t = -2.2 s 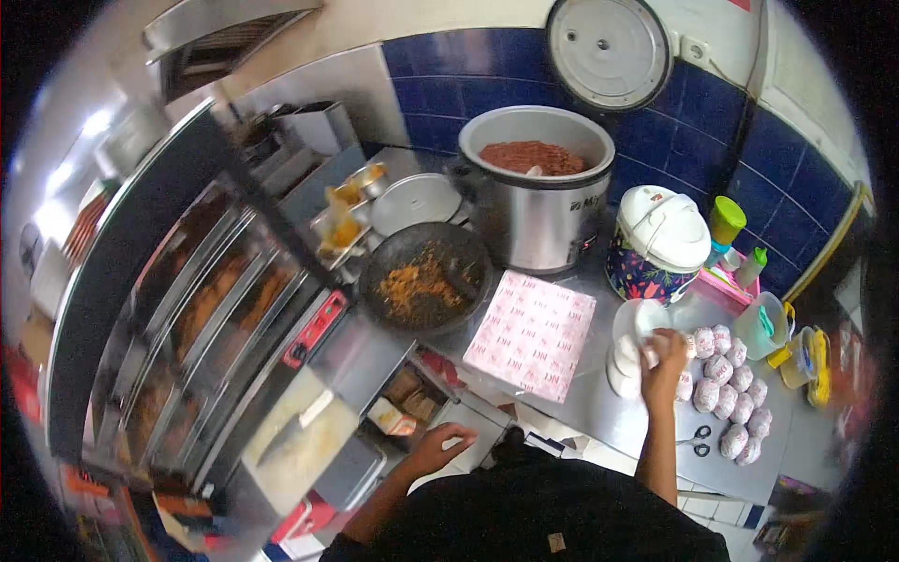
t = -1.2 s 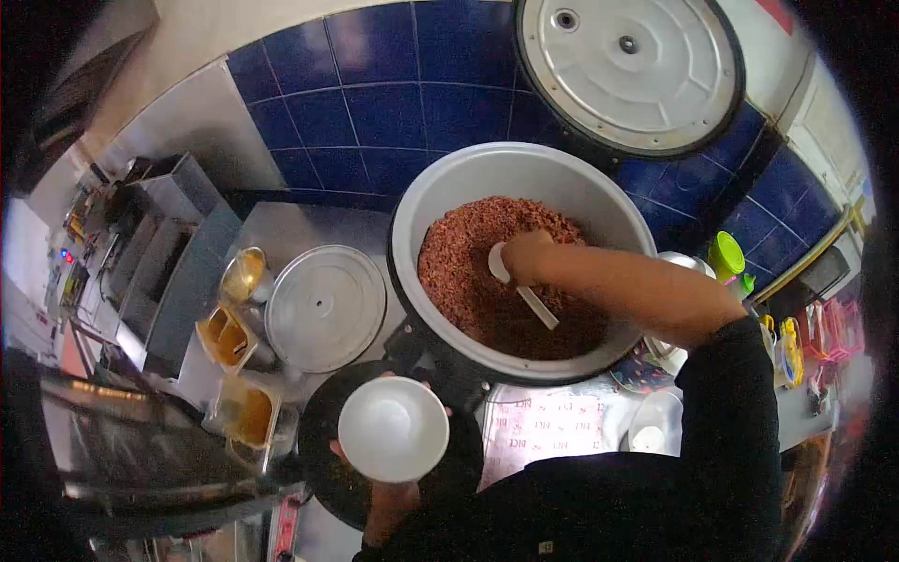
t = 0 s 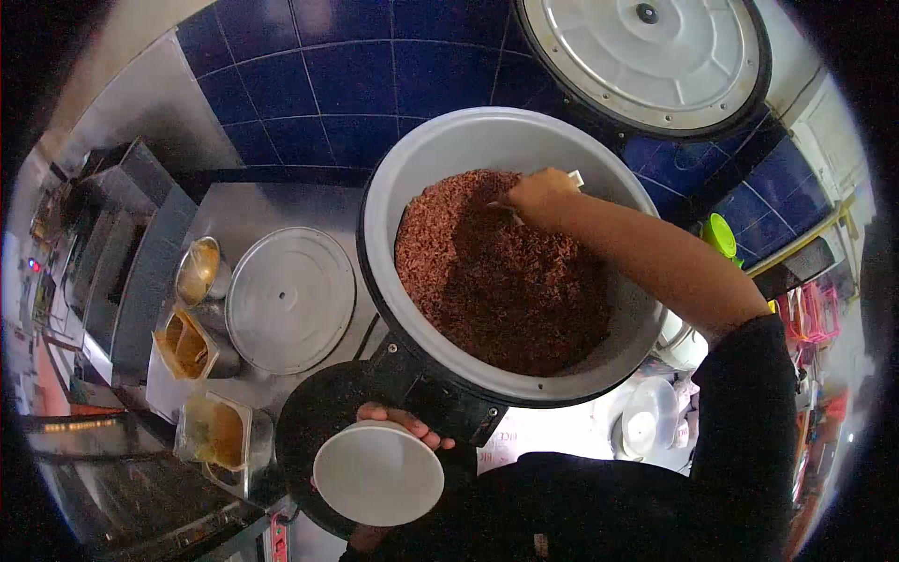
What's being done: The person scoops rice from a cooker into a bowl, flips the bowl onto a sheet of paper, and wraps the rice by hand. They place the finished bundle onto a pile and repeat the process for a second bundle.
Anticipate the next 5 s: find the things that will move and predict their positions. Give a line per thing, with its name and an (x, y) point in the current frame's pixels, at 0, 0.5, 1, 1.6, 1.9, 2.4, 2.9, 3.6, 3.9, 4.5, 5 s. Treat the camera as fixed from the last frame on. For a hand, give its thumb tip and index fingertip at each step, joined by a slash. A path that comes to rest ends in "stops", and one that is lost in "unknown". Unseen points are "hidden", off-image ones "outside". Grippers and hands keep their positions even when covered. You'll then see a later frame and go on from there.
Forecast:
small white bowl: (378, 473) (380, 474) (380, 462) (566, 247) (564, 251) (546, 243) (524, 242) (499, 237) (487, 233) (511, 230) (515, 244)
white plastic rice paddle: (541, 200) (547, 244) (516, 307) (615, 204) (677, 221) (582, 256) (612, 175) (542, 232) (571, 260) (629, 172) (614, 160)
molded portion of red rice: hidden hidden hidden (588, 208) (614, 252) (555, 212) (531, 226) (503, 214) (491, 210) (517, 208) (530, 209)
left hand: (300, 471)/(371, 404) (304, 471)/(369, 403) (296, 484)/(363, 405) (520, 203)/(558, 185) (517, 193)/(566, 172) (506, 186)/(540, 170) (475, 205)/(507, 172) (431, 214)/(478, 183) (416, 214)/(464, 182) (447, 202)/(483, 176) (468, 196)/(502, 169)
right hand: (531, 209)/(529, 204) (526, 273)/(527, 271) (551, 317)/(536, 308) (647, 245)/(644, 222) (710, 282)/(725, 226) (639, 291)/(611, 274) (667, 199)/(650, 174) (510, 279)/(500, 270) (549, 326)/(524, 322) (656, 191)/(645, 162) (660, 207)/(651, 157)

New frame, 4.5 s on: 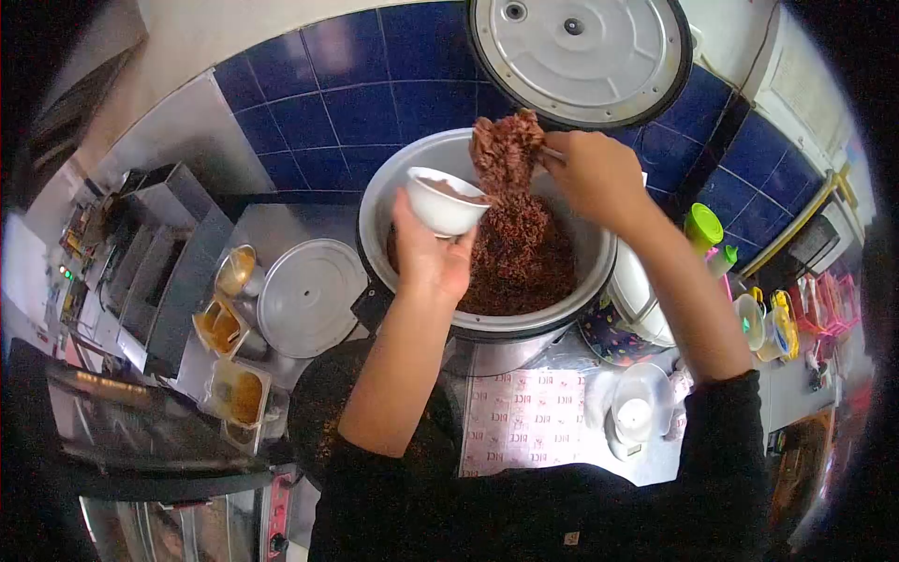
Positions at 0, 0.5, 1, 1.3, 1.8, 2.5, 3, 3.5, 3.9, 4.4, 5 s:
small white bowl: (445, 204) (448, 212) (450, 215) (474, 218) (459, 216) (445, 205) (447, 215) (451, 216) (453, 214) (438, 205) (657, 302)
white plastic rice paddle: (534, 153) (511, 144) (478, 210) (495, 166) (469, 192) (463, 198) (468, 195) (453, 206) (468, 201) (494, 148) (498, 245)
molded portion of red rice: (448, 188) (455, 187) (456, 188) (491, 208) (481, 217) (448, 194) (435, 198) (454, 190) (456, 217) (441, 190) (671, 277)
left hand: (397, 186)/(427, 172) (406, 180)/(438, 165) (419, 168)/(448, 161) (454, 164)/(480, 161) (430, 173)/(459, 170) (408, 168)/(439, 163) (419, 180)/(450, 160) (417, 185)/(453, 168) (412, 178)/(452, 167) (404, 183)/(432, 165) (450, 230)/(457, 201)
right hand: (552, 160)/(546, 143) (549, 170)/(541, 136) (518, 235)/(499, 221) (541, 181)/(528, 187) (515, 221)/(498, 206) (493, 232)/(480, 215) (516, 231)/(494, 198) (502, 228)/(482, 214) (508, 225)/(493, 215) (515, 165)/(505, 156) (708, 320)/(662, 274)

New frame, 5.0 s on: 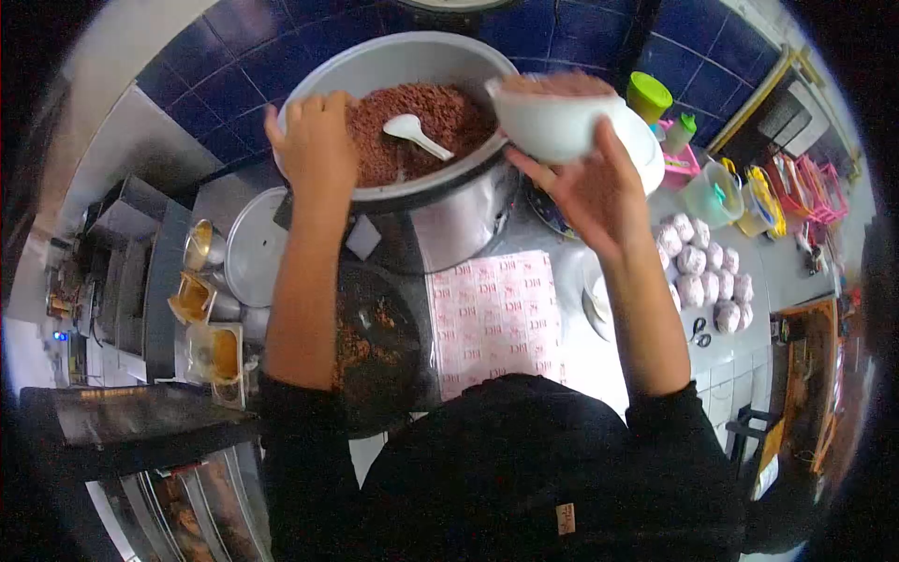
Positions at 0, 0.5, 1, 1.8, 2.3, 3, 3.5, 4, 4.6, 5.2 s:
small white bowl: (555, 119) (515, 306) (487, 323) (628, 252) stops
molded portion of red rice: (556, 86) hidden hidden (493, 326) stops
left hand: (338, 119)/(339, 92) (343, 201)/(358, 183) (501, 402)/(500, 379) (498, 395)/(497, 383) (499, 398)/(497, 383) (511, 392)/(512, 384) (513, 390)/(511, 384) (516, 382)/(517, 372) (516, 366)/(513, 360) (504, 369)/(505, 357)
right hand: (608, 111)/(547, 87) (512, 312)/(526, 285) (482, 343)/(484, 301) (544, 377)/(543, 350) (543, 383)/(537, 363) (550, 383)/(549, 377) (549, 378)/(553, 375) (551, 370)/(552, 366) (547, 365)/(545, 359) (550, 353)/(557, 345)

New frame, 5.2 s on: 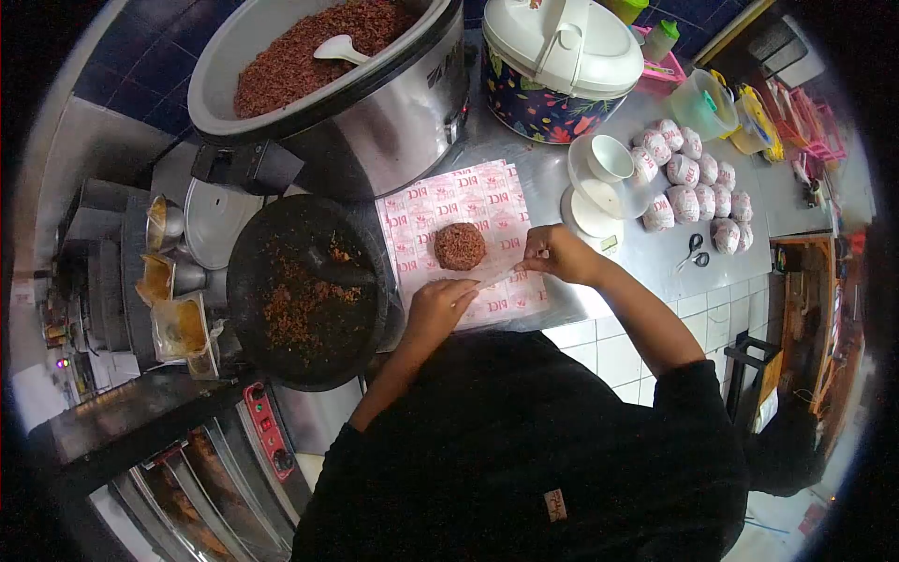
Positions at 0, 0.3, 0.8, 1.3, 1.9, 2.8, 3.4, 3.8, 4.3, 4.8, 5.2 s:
pink-printed wrapping paper sheet: (457, 236) (458, 235) (461, 249) (462, 260) (476, 281) (466, 282) (466, 284) (470, 289) (477, 291) (469, 277) (472, 278)
left hand: (474, 295)/(473, 282) (440, 292)/(440, 282) (443, 313)/(442, 304) (444, 320)/(441, 317) (426, 286)/(421, 273) (484, 297)/(471, 264) (485, 297)/(473, 277) (473, 308)/(469, 290) (471, 309)/(464, 283) (440, 287)/(428, 271) (442, 275)/(443, 269)
right hand: (524, 273)/(532, 264) (544, 260)/(540, 255) (540, 291)/(533, 278) (543, 295)/(541, 285) (521, 246)/(524, 252) (465, 237)/(445, 201) (463, 240)/(448, 209) (485, 292)/(475, 279) (513, 297)/(491, 275) (499, 260)/(498, 242) (494, 271)/(495, 268)

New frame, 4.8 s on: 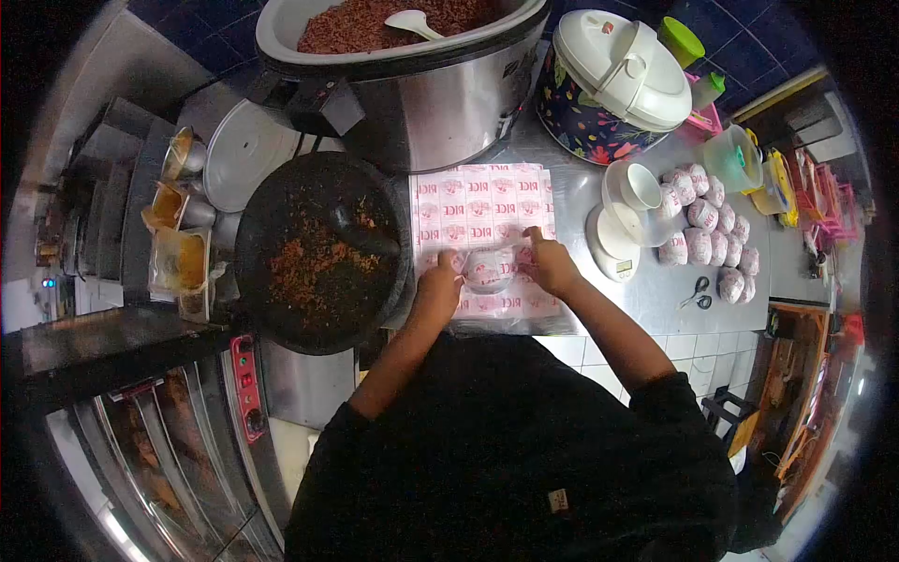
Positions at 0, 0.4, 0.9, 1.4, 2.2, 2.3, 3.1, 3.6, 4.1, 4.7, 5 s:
small white bowl: (639, 187) (639, 187) (639, 187) (639, 187) (639, 187) (639, 187) (639, 187) (507, 248) (307, 186) (259, 188) (261, 186)
white plastic rice paddle: (413, 24) (413, 24) (413, 24) (413, 24) (413, 24) (413, 24) (413, 24) (413, 24) (413, 26) outside outside
pink-printed wrapping paper sheet: (489, 270) (491, 272) (486, 274) (484, 265) (645, 303) (675, 303) (701, 194) hidden hidden hidden hidden
left hand: (458, 273)/(450, 256) (462, 262)/(464, 256) (472, 294)/(464, 273) (454, 221)/(506, 227) (644, 280)/(649, 259) (673, 283)/(674, 268) (561, 301)/(546, 279) (464, 234)/(502, 213) (211, 233)/(280, 152) (205, 206)/(270, 143) (194, 221)/(262, 137)
right hand: (521, 259)/(524, 241) (515, 269)/(516, 266) (509, 284)/(509, 270) (502, 292)/(496, 271) (635, 327)/(662, 287) (669, 315)/(696, 285) (698, 191)/(709, 181) (547, 288)/(535, 252) (407, 28)/(411, 11) outside (402, 4)/(400, 5)

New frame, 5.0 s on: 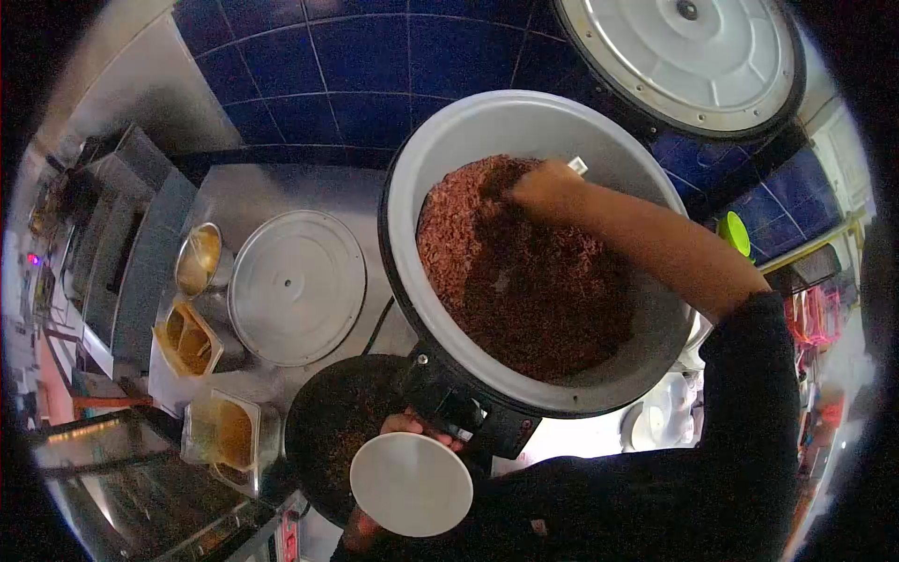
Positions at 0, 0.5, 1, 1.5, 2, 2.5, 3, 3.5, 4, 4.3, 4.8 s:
small white bowl: (410, 483) (408, 481) (439, 312) (543, 242) (540, 221) (509, 233) (532, 229) (538, 209) (516, 207) (537, 210) (549, 216)
white plastic rice paddle: (545, 183) (554, 302) (610, 231) (637, 214) (689, 202) (599, 264) (627, 272) (661, 243) (663, 276) (659, 240) (655, 231)
left hand: (348, 534)/(401, 419) (353, 531)/(407, 418) (359, 404)/(407, 270) (552, 194)/(600, 187) (553, 166)/(602, 135) (518, 187)/(560, 169) (565, 184)/(597, 174) (567, 176)/(606, 157) (540, 179)/(579, 154) (566, 179)/(591, 171) (585, 185)/(609, 182)
right hand: (535, 204)/(528, 199) (558, 318)/(535, 307) (634, 254)/(619, 233) (672, 277)/(682, 230) (737, 256)/(704, 205) (656, 311)/(620, 277) (667, 321)/(639, 306) (695, 293)/(658, 257) (698, 322)/(673, 279) (689, 293)/(657, 257) (699, 263)/(657, 263)

